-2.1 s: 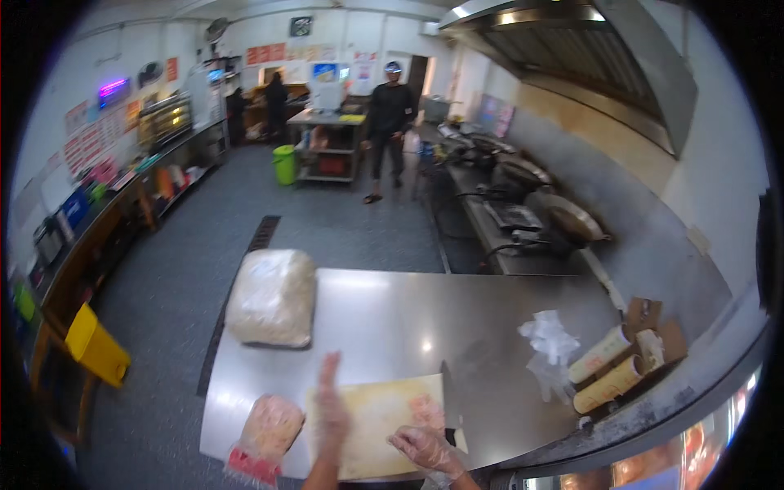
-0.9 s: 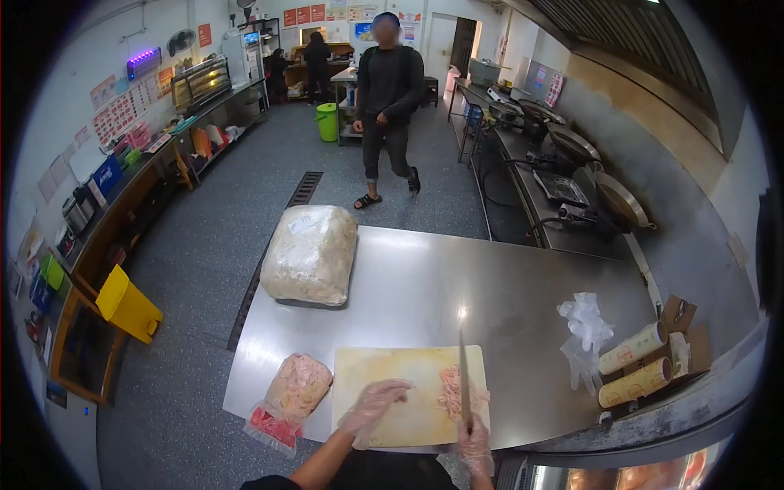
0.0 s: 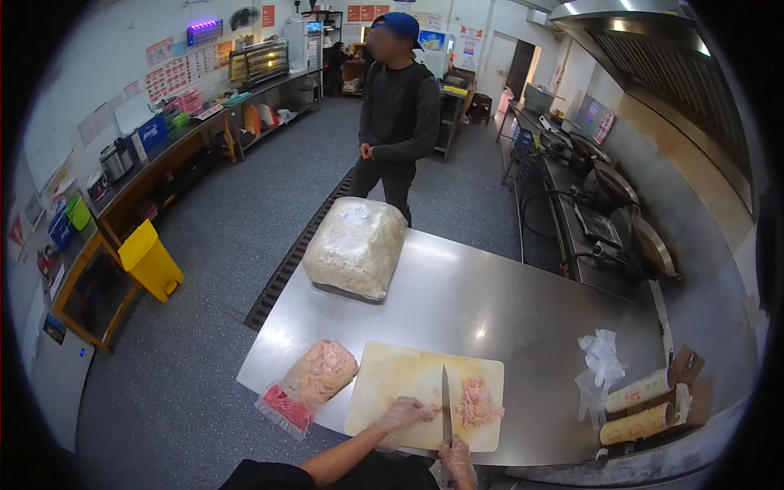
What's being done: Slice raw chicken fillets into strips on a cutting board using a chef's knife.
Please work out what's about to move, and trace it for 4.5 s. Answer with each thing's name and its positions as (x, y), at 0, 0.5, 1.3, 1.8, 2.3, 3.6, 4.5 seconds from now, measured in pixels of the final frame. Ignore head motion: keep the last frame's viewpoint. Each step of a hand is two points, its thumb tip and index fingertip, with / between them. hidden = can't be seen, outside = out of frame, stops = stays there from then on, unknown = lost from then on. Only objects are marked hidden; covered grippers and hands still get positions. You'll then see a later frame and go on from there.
chef's knife with black handle: (446, 413) (450, 405) (392, 150) (453, 382) (448, 409) (451, 415) (458, 419)
raw chicken piece: (430, 410) (432, 386) (429, 399) (429, 400) (428, 404) (415, 409) (419, 418)
left hand: (434, 412)/(420, 414) (420, 388)/(432, 379) (427, 417)/(436, 401) (430, 413)/(435, 396) (417, 414)/(425, 407) (423, 407)/(411, 408) (415, 424)/(420, 415)
right hand: (445, 440)/(450, 440) (449, 431)/(449, 434) (404, 165)/(408, 170) (462, 399)/(466, 398) (451, 433)/(452, 432) (451, 444)/(452, 448) (454, 449)/(454, 452)

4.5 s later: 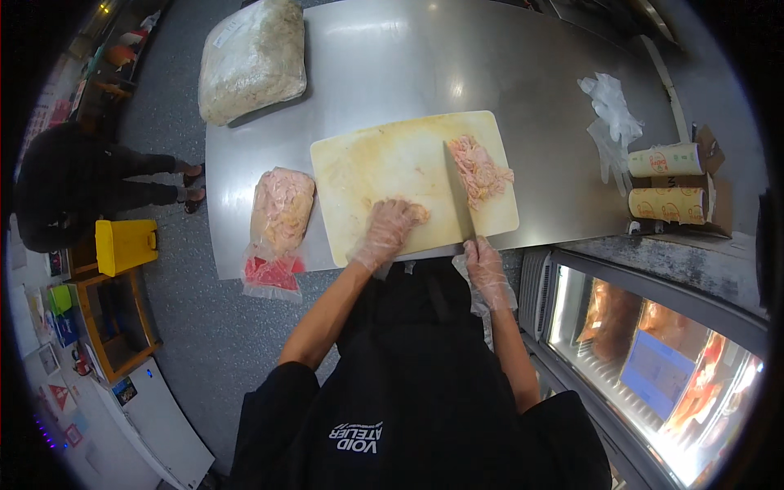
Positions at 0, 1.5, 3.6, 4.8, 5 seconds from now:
chef's knife with black handle: (461, 202) (442, 193) (436, 151) (448, 206) (457, 178)
raw chicken piece: (415, 213) (409, 207) (419, 189) (422, 193) (415, 201)
left hand: (413, 222)/(414, 208) (402, 238)/(405, 232) (415, 274)/(404, 265) (413, 218)/(409, 204) (410, 223)/(406, 205)
right hand: (469, 240)/(471, 242) (439, 224)/(446, 224) (429, 164)/(432, 159) (464, 243)/(465, 239) (457, 210)/(459, 210)

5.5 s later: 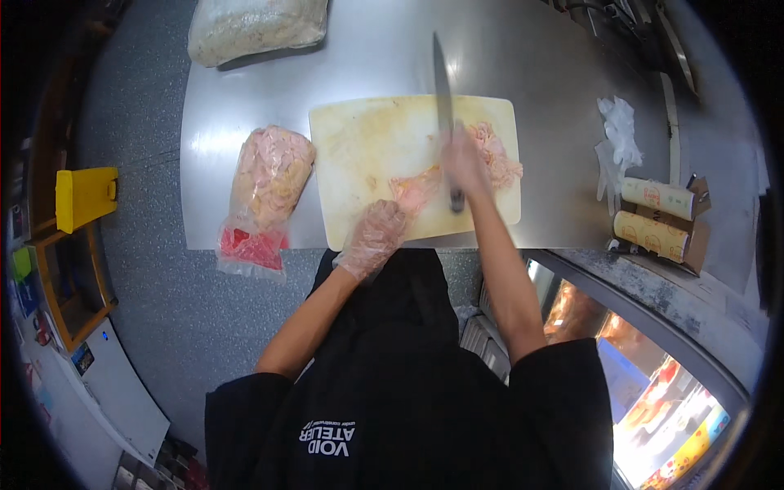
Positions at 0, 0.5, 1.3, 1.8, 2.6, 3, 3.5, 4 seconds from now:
chef's knife with black handle: (446, 120) (419, 151) (447, 171) (433, 170) (464, 176) (455, 179) (426, 165) (475, 164)
raw chicken piece: (414, 191) (408, 197) (426, 192) (414, 181) (433, 203) (402, 189) (407, 185) (424, 184)
left hand: (403, 225)/(402, 217) (395, 229)/(396, 224) (431, 189)/(408, 193) (414, 184)/(406, 180) (450, 185)/(442, 198) (395, 199)/(390, 213) (398, 196)/(408, 182) (398, 200)/(405, 187)
right hand: (447, 127)/(450, 132) (428, 181)/(433, 184) (449, 211)/(453, 214) (435, 205)/(441, 206) (464, 213)/(468, 217) (454, 217)/(457, 221) (437, 204)/(442, 209) (469, 197)/(471, 200)

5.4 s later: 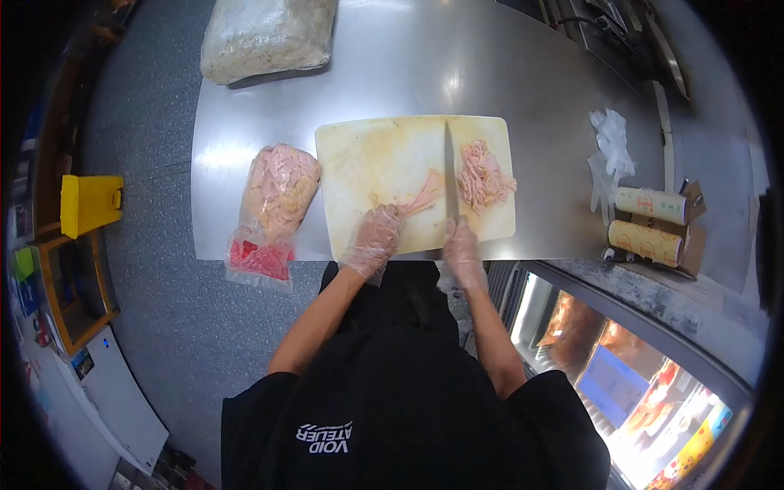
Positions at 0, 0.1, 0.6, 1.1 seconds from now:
chef's knife with black handle: (451, 186) (441, 172) (432, 191) (408, 150)
raw chicken piece: (418, 200) (413, 199) (410, 207) (399, 210)
right hand: (450, 220)/(456, 220) (440, 199)/(443, 199) (440, 223)/(447, 227) (409, 170)/(410, 173)

